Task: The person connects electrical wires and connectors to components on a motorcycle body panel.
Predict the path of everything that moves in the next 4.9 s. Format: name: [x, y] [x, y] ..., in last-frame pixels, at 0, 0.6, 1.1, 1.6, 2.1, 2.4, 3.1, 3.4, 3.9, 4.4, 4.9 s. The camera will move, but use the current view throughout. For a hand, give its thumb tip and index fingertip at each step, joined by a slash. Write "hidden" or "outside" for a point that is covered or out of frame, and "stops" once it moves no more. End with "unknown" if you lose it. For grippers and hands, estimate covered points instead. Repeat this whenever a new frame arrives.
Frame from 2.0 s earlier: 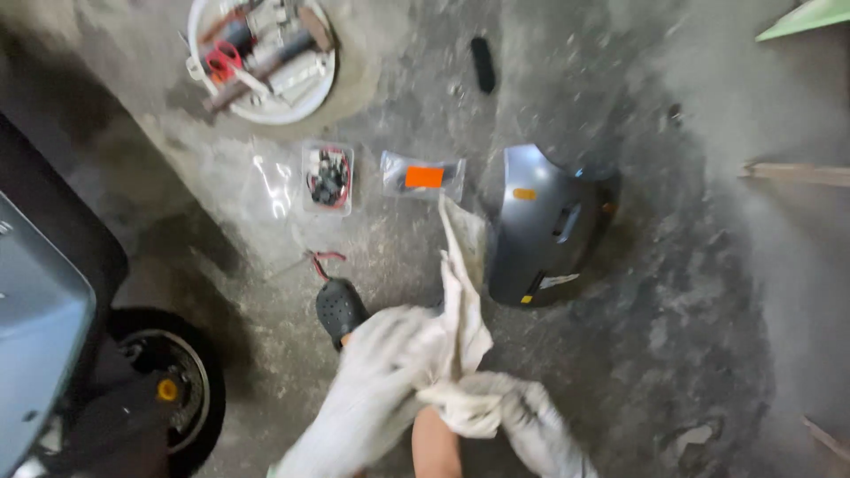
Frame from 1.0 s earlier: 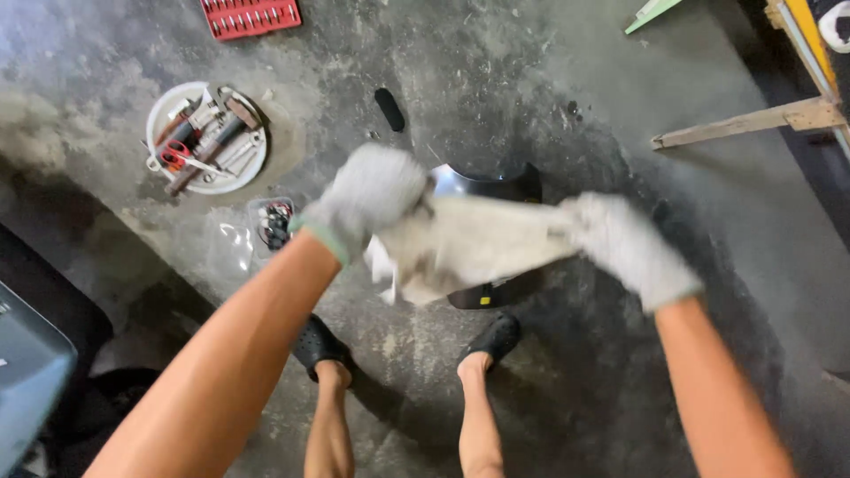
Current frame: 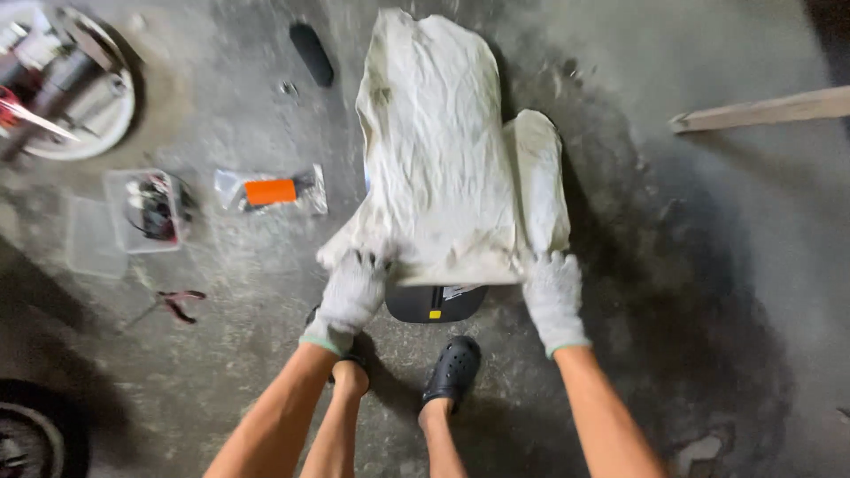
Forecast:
stained white cloth: [445, 159] [432, 187] [433, 192] [372, 191] [386, 118] [398, 102] [397, 98] [418, 86] [294, 109] [272, 152] [272, 152]
gray motorcycle body panel: [436, 300] hidden hidden [370, 194] [437, 157] [428, 197] [438, 199] [423, 197] [366, 170] [363, 181] [363, 181]
thin red wire with orange connector: hidden hidden hidden hidden hidden [498, 205] [498, 205] [498, 205] [498, 205] [498, 205] [355, 247]
left hand: [391, 273]/[387, 259] [384, 307]/[383, 290] [390, 233]/[366, 222] [346, 216]/[331, 204] [391, 234]/[391, 219] [411, 270]/[413, 261] [312, 214]/[307, 214] [297, 161]/[299, 162] [267, 102]/[248, 75] [278, 266]/[276, 266] [340, 281]/[344, 281]
right hand: [527, 277]/[526, 256] [482, 305]/[484, 274] [481, 231]/[504, 231] [447, 239]/[427, 237] [432, 184]/[415, 183] [552, 225]/[519, 211] [537, 254]/[540, 243] [501, 286]/[504, 280] [301, 253]/[312, 251] [424, 334]/[444, 342] [400, 301]/[404, 290]

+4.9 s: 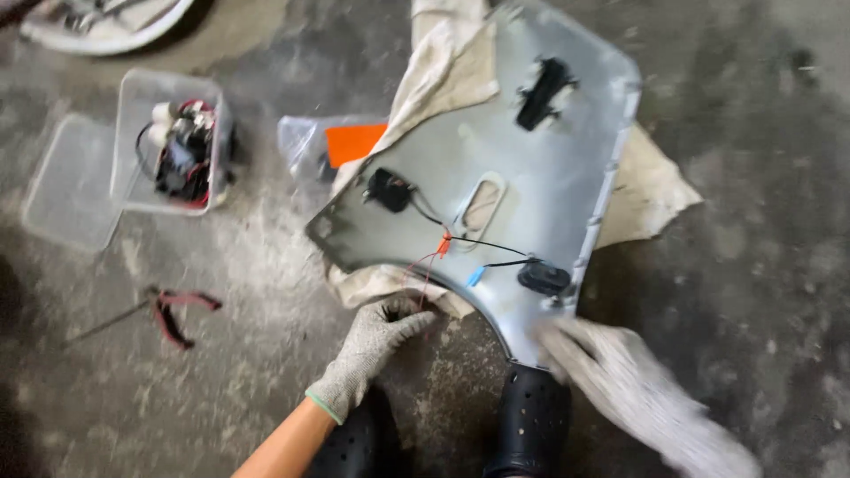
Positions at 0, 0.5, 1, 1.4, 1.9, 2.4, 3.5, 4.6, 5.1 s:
thin red wire with orange connector: [429, 276] [402, 300] [402, 308] [425, 281] [427, 277] [413, 272] [411, 278] [383, 303] [406, 320]
left hand: [430, 321]/[429, 322] [427, 351]/[426, 354] [429, 360]/[424, 362] [379, 312]/[385, 301] [408, 299]/[409, 301] [389, 279]/[401, 280] [375, 279]/[376, 274] [349, 348]/[359, 350] [405, 347]/[430, 359]
right hand: [543, 374]/[534, 355] [449, 293]/[434, 291] [441, 256]/[433, 261] [444, 246]/[439, 244] [446, 249]/[432, 246] [435, 296]/[430, 285] [469, 291]/[471, 275] [427, 325]/[430, 303] [456, 322]/[446, 330]

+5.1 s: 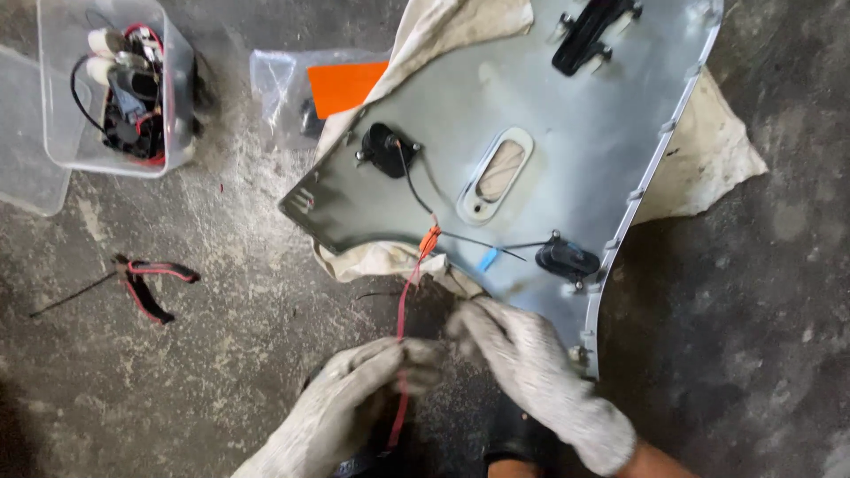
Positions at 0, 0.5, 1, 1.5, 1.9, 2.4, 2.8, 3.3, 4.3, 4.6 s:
thin red wire with orange connector: [402, 303] [467, 305] [460, 280] [436, 270] [406, 275] [401, 282] [387, 287] [381, 287] [464, 272] [463, 277]
blue connector on black cable: [487, 259] [487, 259] [487, 259] [487, 259] [485, 251] [490, 242] [500, 238] [508, 316] [567, 386] [577, 390]
left hand: [403, 361]/[432, 370] [484, 366]/[507, 341] [486, 403]/[484, 350] [453, 387]/[474, 351] [432, 353]/[453, 329] [428, 360]/[438, 328] [402, 372]/[407, 341] [402, 380]/[417, 344] [544, 346]/[548, 331] [542, 347]/[550, 332]
right hand: [463, 320]/[450, 323] [466, 424]/[464, 391] [503, 409]/[492, 409] [536, 329]/[524, 319] [484, 275]/[487, 265] [485, 261]/[490, 249] [499, 261]/[496, 244] [535, 301]/[512, 293] [576, 396]/[564, 381] [585, 394]/[560, 375]

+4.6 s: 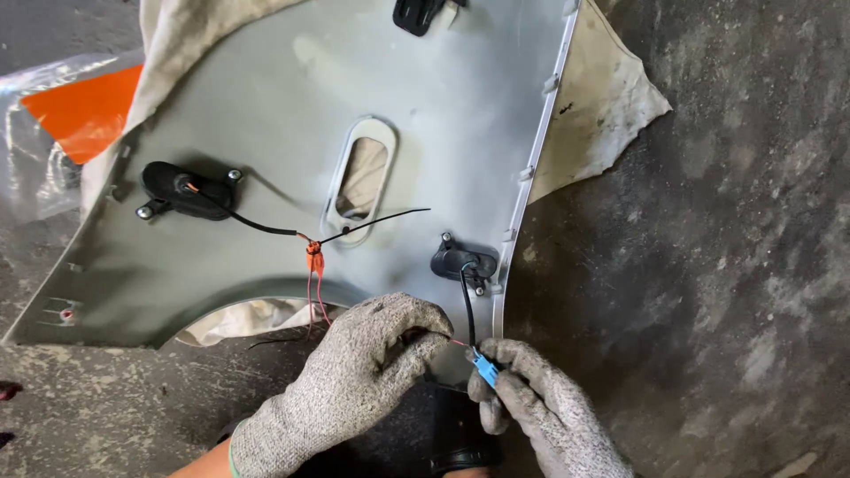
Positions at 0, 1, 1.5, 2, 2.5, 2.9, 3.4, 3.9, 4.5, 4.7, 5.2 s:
thin red wire with orange connector: [320, 292] [338, 297] [335, 304] [334, 303] [335, 299] [340, 287] [339, 282] stops
blue connector on black cable: [486, 370] [528, 379] [541, 387] [529, 380] [544, 377] [537, 340] [527, 331] stops
left hand: [431, 354]/[438, 331] [465, 378]/[468, 353] [470, 398]/[480, 361] [471, 386]/[479, 361] [480, 391]/[485, 350] [483, 364]/[489, 342] [492, 359]/[497, 341] [493, 377]/[502, 349] [495, 372]/[496, 339] stops
right hand: [494, 374]/[470, 353] [511, 378]/[493, 381] [512, 370]/[508, 353] [503, 379]/[517, 346] [514, 364]/[521, 351] [539, 342]/[530, 318] [540, 326]/[515, 319] stops

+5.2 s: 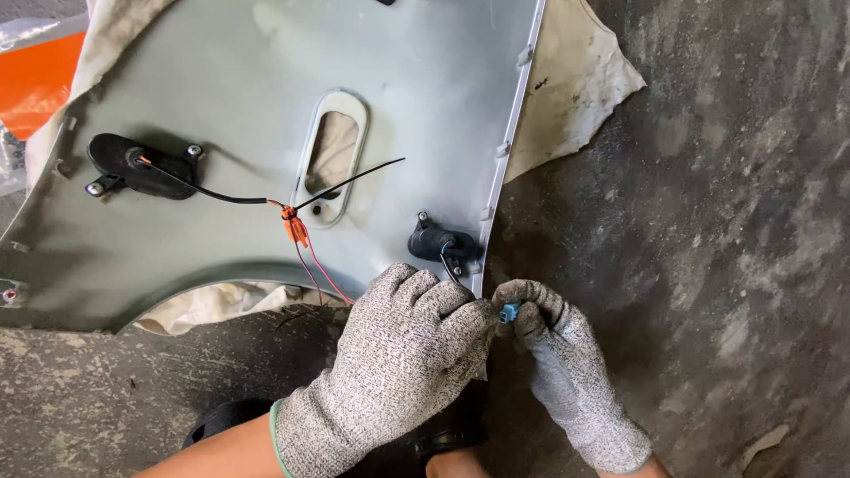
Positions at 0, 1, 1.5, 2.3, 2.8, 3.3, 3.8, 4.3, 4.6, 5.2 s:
left hand: [478, 360]/[482, 323] [479, 343]/[484, 309] [476, 345]/[483, 297] [468, 355]/[474, 294] [471, 355]/[474, 293] [466, 351]/[468, 301] [468, 354]/[471, 290] [448, 337]/[479, 301] [450, 336]/[476, 287] [442, 367]/[494, 334]
right hand: [522, 307]/[497, 300] [519, 308]/[511, 291] [518, 309]/[508, 292] [516, 311]/[509, 292] [512, 312]/[507, 295] [511, 313]/[506, 296] [505, 314]/[503, 299] [510, 311]/[499, 297] [512, 311]/[502, 294] [491, 366]/[503, 316]

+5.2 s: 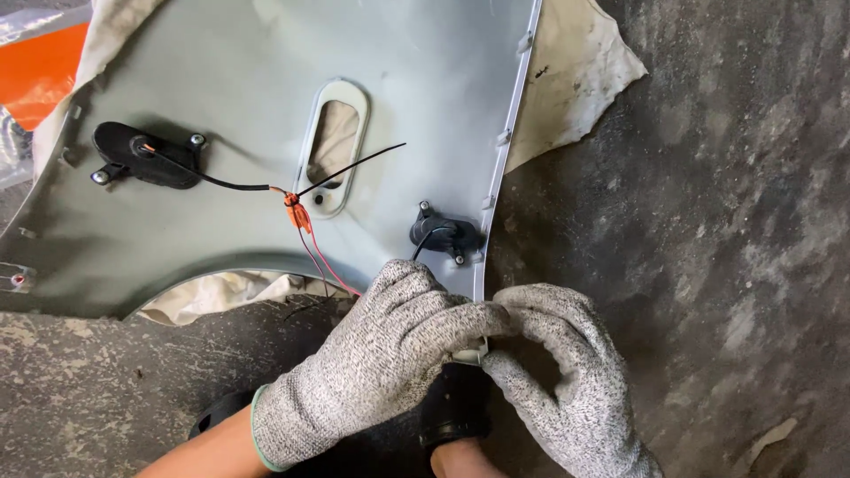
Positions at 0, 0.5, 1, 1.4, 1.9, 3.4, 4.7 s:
thin red wire with orange connector: [324, 259] [319, 268] [314, 260] [307, 255] [312, 259] [277, 222] [278, 222]
blue connector on black cable: hidden hidden hidden [400, 291] [400, 291] [410, 284] [417, 288]
left hand: [444, 353]/[495, 318] [460, 375]/[483, 329] [445, 379]/[455, 349] [447, 394]/[454, 340] [446, 380]/[452, 347] [377, 312]/[378, 291] [388, 314]/[387, 290]
right hand: [493, 352]/[505, 302] [494, 342]/[503, 318] [494, 346]/[495, 313] [501, 319]/[481, 340] [472, 354]/[490, 327] [410, 304]/[420, 268] [421, 306]/[425, 271]

